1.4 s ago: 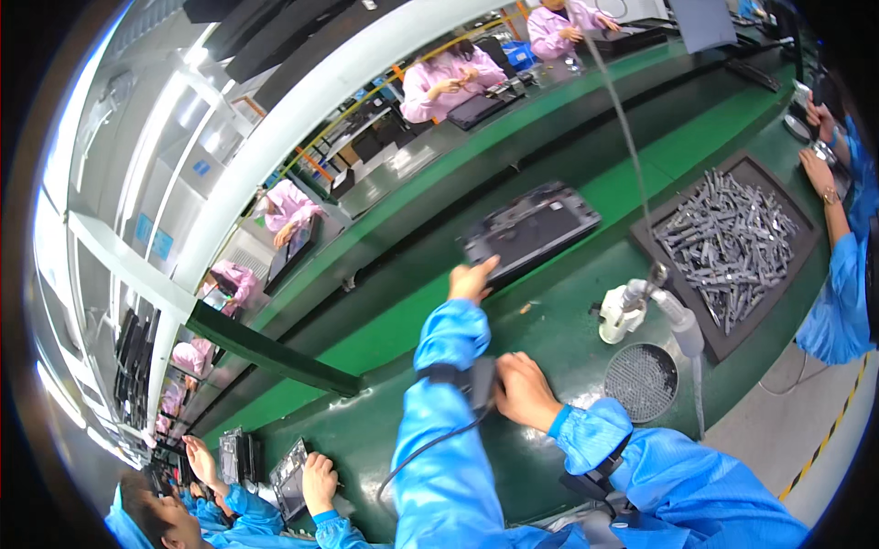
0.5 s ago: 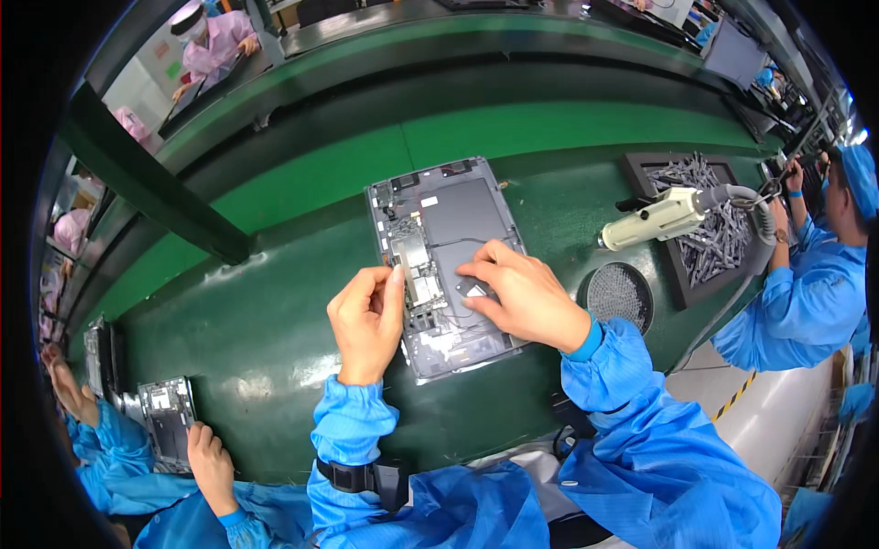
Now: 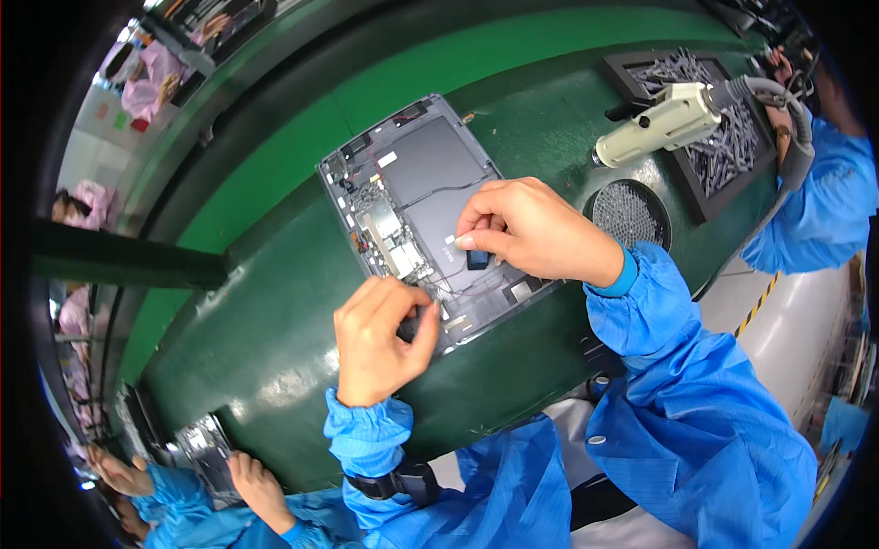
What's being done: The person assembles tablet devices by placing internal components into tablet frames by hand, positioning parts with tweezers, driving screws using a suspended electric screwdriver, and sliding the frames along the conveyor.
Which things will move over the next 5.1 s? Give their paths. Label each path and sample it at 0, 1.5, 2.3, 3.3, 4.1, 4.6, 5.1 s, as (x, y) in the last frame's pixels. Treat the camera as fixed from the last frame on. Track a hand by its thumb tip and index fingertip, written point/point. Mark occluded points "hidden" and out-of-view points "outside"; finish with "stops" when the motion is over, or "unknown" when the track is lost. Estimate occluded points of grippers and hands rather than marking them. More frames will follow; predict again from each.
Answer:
white electric screwdriver: (662, 125) (662, 125) (662, 125) (667, 157) (636, 224) (593, 227) (600, 238)
small black wired speaker module: (478, 258) (461, 330) (498, 300) stops
left hand: (428, 304)/(419, 305) (421, 304)/(411, 295) (455, 341)/(461, 315) (458, 331)/(457, 310) (480, 327)/(475, 307) stops
right hand: (465, 242)/(468, 230) (481, 318)/(478, 310) (682, 144)/(728, 129) (609, 165)/(610, 161) (518, 263)/(516, 232) (484, 267)/(489, 244) (484, 284)/(486, 238)

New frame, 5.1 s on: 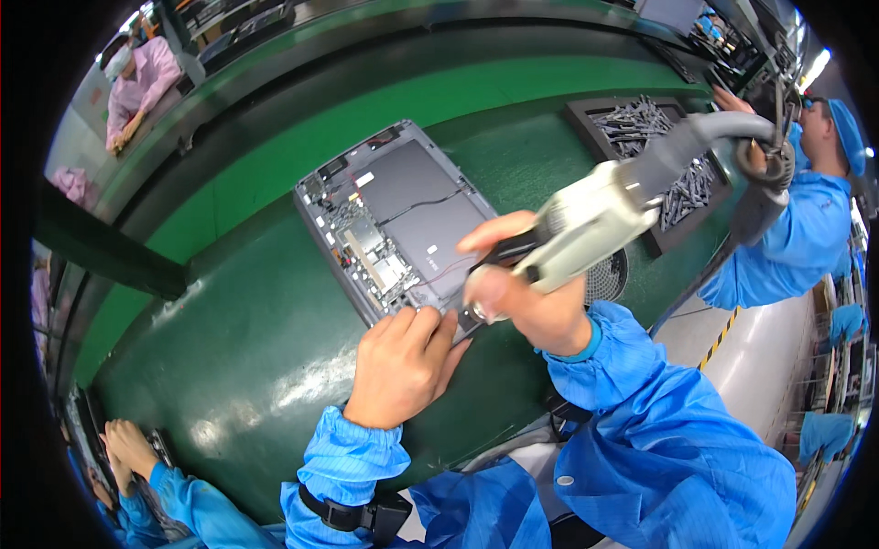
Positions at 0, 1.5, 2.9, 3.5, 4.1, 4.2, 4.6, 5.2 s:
open gray tablet frame: (398, 229) (398, 229) (398, 229) (398, 229) (397, 242) (378, 230) (290, 114) (212, 133)
white electric screwdriver: (580, 231) (658, 201) (585, 224) (608, 171) stops
left hand: (456, 347)/(451, 320) (445, 360)/(436, 323) (453, 353)/(443, 321) (441, 356)/(427, 318) (397, 353)/(360, 299) (369, 327)/(324, 283) (317, 284)/(285, 258) (356, 273)/(342, 261)
right hand: (471, 277)/(469, 239) (594, 194)/(568, 191) (503, 254)/(488, 210) (562, 207)/(564, 190) (466, 284)/(456, 277) (447, 242)/(433, 249) (333, 131)/(335, 132) (617, 184)/(644, 163)

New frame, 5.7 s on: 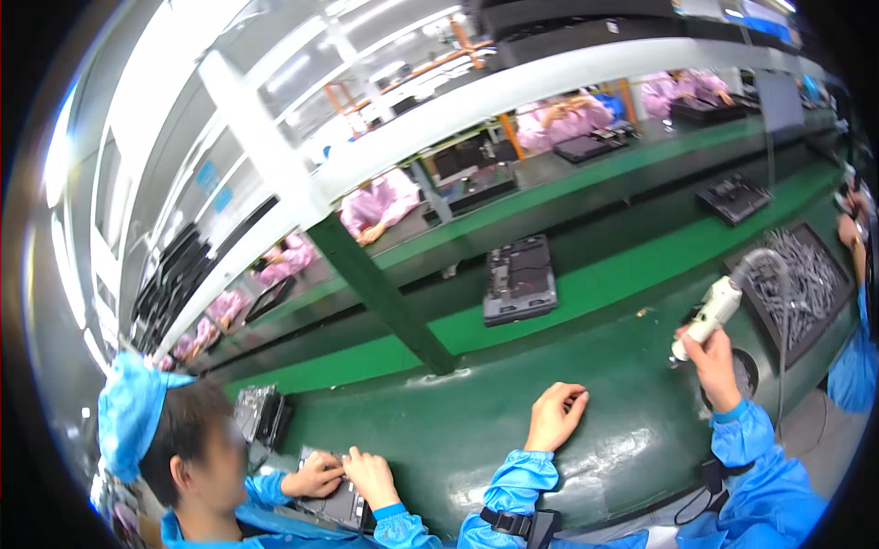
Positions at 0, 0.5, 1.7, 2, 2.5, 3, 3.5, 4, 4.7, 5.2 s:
white electric screwdriver: (709, 317) (695, 314) (654, 332) (607, 295) (578, 295) (567, 300) (555, 308) (548, 317) (531, 323) (534, 327)
left hand: (585, 395)/(581, 389) (575, 395)/(572, 393) (623, 351)/(622, 316) (576, 326)/(572, 295) (558, 339)/(554, 302) (555, 342)/(545, 310) (556, 341)/(547, 313) (552, 347)/(544, 318) (554, 354)/(546, 321) (556, 361)/(549, 343)
right hand: (683, 337)/(687, 327) (656, 348)/(659, 337) (624, 354)/(617, 358) (606, 319)/(583, 323) (594, 324)/(564, 340) (578, 336)/(563, 326) (576, 341)/(564, 328) (576, 348)/(562, 336) (586, 352)/(560, 331) (600, 363)/(567, 334)

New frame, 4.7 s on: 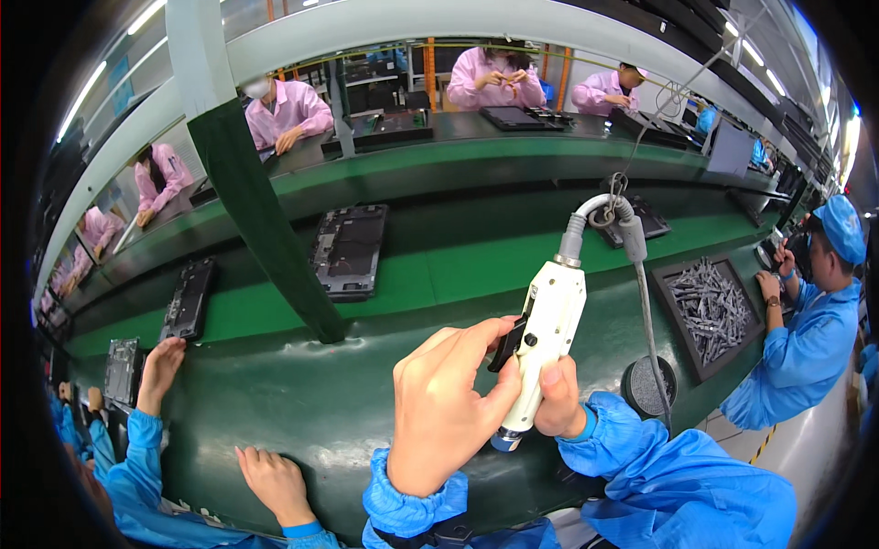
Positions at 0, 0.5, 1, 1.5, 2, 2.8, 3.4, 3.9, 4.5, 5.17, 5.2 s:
white electric screwdriver: (543, 346) (554, 340) (562, 340) (562, 343) (560, 344) (540, 348) (522, 353) (535, 347) (592, 379) (616, 358) (619, 354)
open gray tablet frame: (635, 222) (635, 222) (635, 222) (635, 222) (635, 222) (635, 222) (635, 222) (635, 222) (635, 222) (534, 243) (529, 248)
left hand: (505, 360)/(505, 319) (509, 371)/(510, 350) (514, 371)/(517, 352) (513, 373)/(513, 354) (513, 367)/(511, 350) (503, 364)/(501, 339) (491, 369)/(492, 311) (519, 364)/(514, 313) (497, 233)/(475, 243) (523, 241)/(515, 254) (520, 247)/(513, 259)
right hand: (549, 365)/(499, 325) (558, 377)/(506, 329) (569, 379)/(514, 331) (565, 379)/(514, 331) (562, 381)/(514, 330) (543, 375)/(496, 328) (524, 375)/(480, 356) (536, 368)/(504, 340) (584, 392)/(563, 379) (614, 373)/(599, 338) (618, 368)/(603, 334)

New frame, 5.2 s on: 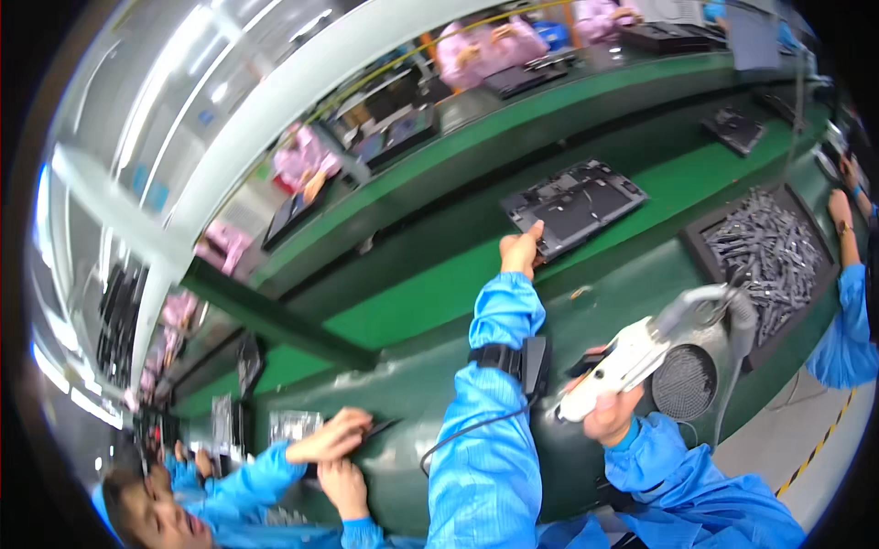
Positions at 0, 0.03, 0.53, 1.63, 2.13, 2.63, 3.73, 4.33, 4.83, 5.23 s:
white electric screwdriver: (614, 371) (618, 367) (608, 365) (568, 402) (576, 379) (563, 378) (568, 383) stops
open gray tablet frame: (574, 207) (567, 217) (472, 396) (488, 374) stops
black tweezers: (380, 428) (380, 428) (380, 428) hidden hidden (670, 479) (579, 436) (565, 435) stops
left hand: (537, 223)/(536, 237) (533, 232)/(533, 245) (495, 441)/(501, 434) (537, 375)/(539, 362) (560, 411)/(578, 396) (530, 385)/(575, 391) (505, 387)/(570, 374) (507, 393)/(567, 376) stops
right hand: (600, 396)/(601, 343) (605, 390)/(606, 338) (603, 382)/(580, 362) (586, 410)/(535, 370) (602, 395)/(574, 338) (632, 497)/(625, 467) (574, 446)/(578, 436) (560, 450)/(561, 438) (567, 454)/(557, 443) (567, 462)/(563, 446)

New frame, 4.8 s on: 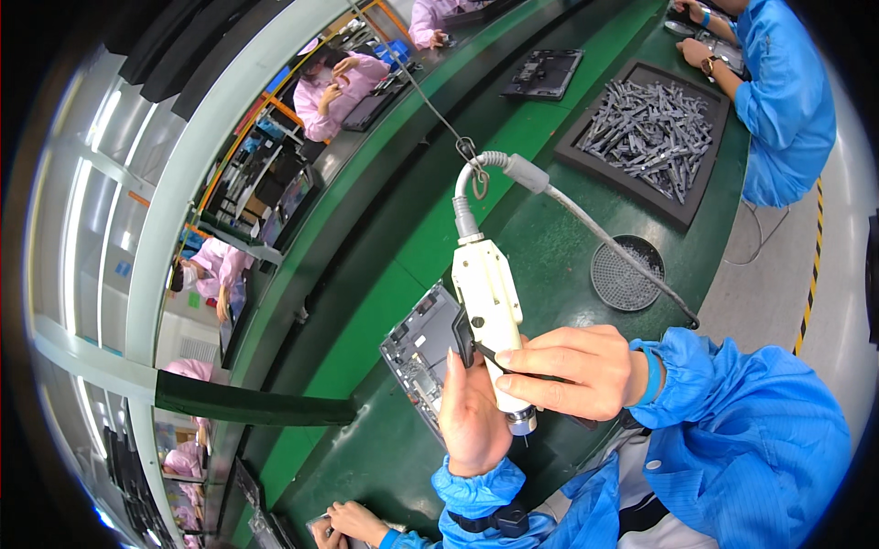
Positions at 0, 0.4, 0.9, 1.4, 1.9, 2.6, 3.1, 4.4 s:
white electric screwdriver: (492, 327) (494, 325) (496, 325) (499, 327) (504, 327) (505, 331) (514, 332) (523, 333)
black tweezers: (536, 379) (534, 379) (536, 383) (539, 394) (543, 392) (543, 395) (559, 395) (568, 391)
left hand: (443, 360)/(488, 319) (446, 359)/(493, 319) (454, 362)/(495, 321) (448, 359)/(495, 325) (452, 366)/(502, 322) (453, 362)/(502, 324) (457, 365)/(502, 321) (475, 370)/(507, 327)
right hand: (531, 388)/(506, 380) (535, 395)/(512, 379) (529, 393)/(508, 379) (540, 401)/(517, 385) (539, 395)/(518, 374) (537, 401)/(520, 382) (542, 398)/(531, 383) (547, 385)/(531, 371)

